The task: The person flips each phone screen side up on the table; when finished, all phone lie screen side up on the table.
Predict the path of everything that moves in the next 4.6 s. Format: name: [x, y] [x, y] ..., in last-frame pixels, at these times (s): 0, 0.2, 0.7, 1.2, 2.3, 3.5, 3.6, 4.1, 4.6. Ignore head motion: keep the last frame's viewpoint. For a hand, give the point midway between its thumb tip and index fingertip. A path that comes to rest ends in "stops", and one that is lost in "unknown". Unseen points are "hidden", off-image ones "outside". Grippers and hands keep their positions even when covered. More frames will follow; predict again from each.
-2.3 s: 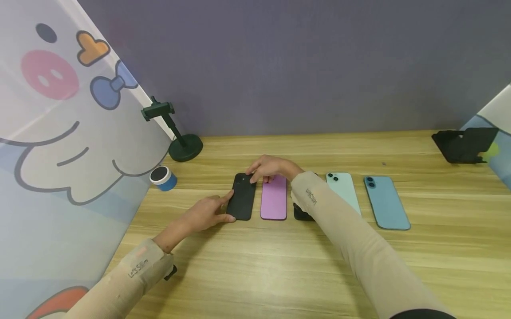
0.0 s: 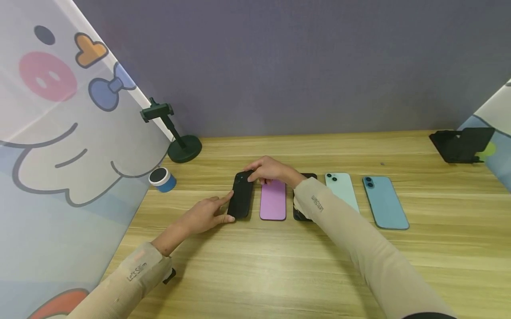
black phone: [241, 195] [241, 194] [241, 194] [241, 194] [240, 191] [234, 185] stops
left hand: [232, 208] [231, 208] [232, 203] [245, 207] [242, 203] [220, 190] [219, 189] [218, 188] [224, 191]

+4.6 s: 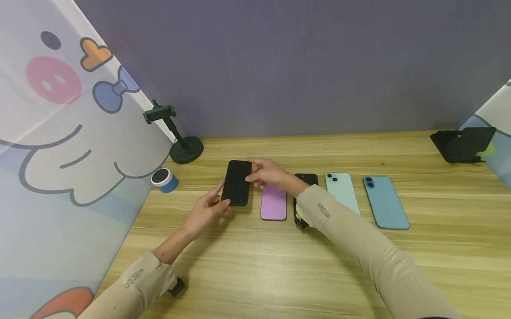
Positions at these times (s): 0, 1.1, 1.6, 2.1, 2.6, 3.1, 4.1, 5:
black phone: [236, 183] [239, 193] [240, 195] [241, 195] [243, 197] [243, 196] [242, 197] [243, 192]
left hand: [225, 191] [229, 202] [230, 205] [231, 206] [233, 208] [234, 209] [234, 209] [262, 207]
right hand: [244, 169] [246, 179] [248, 182] [249, 182] [249, 180] [248, 182] [247, 182] [283, 178]

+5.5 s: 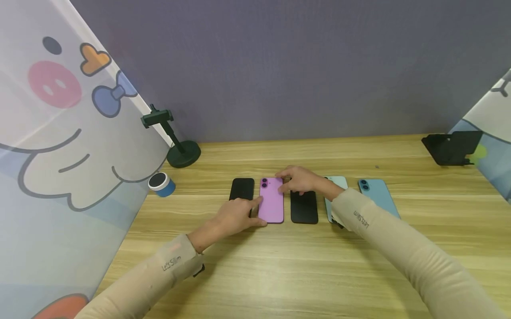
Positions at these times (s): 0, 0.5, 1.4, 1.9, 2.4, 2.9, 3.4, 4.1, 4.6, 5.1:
left hand: [263, 214] [263, 214] [264, 213] [264, 213] [263, 213] [263, 213] [263, 214] [263, 213] [272, 204] [280, 209]

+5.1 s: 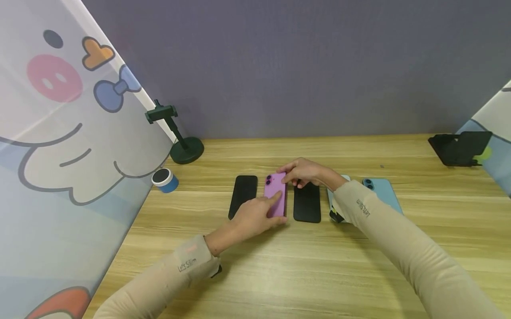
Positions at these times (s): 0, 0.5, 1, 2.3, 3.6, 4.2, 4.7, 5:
pink phone: [275, 195] [275, 194] [276, 191] [271, 188] [271, 180] [270, 184] [272, 190] [272, 191]
left hand: [285, 208] [286, 209] [283, 204] [261, 192] [259, 188] [263, 193] [264, 199] [265, 202]
right hand: [278, 178] [278, 177] [279, 174] [279, 165] [280, 165] [280, 168] [279, 176] [280, 177]

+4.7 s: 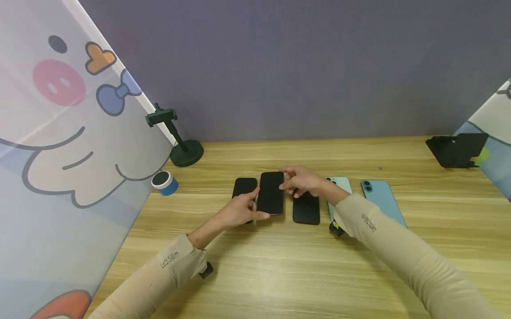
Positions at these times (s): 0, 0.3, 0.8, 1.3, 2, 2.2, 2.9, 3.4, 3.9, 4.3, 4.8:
left hand: [263, 202] [264, 204] [263, 205] [264, 208] [265, 210] [265, 210] [266, 210] [265, 208] [265, 213] stops

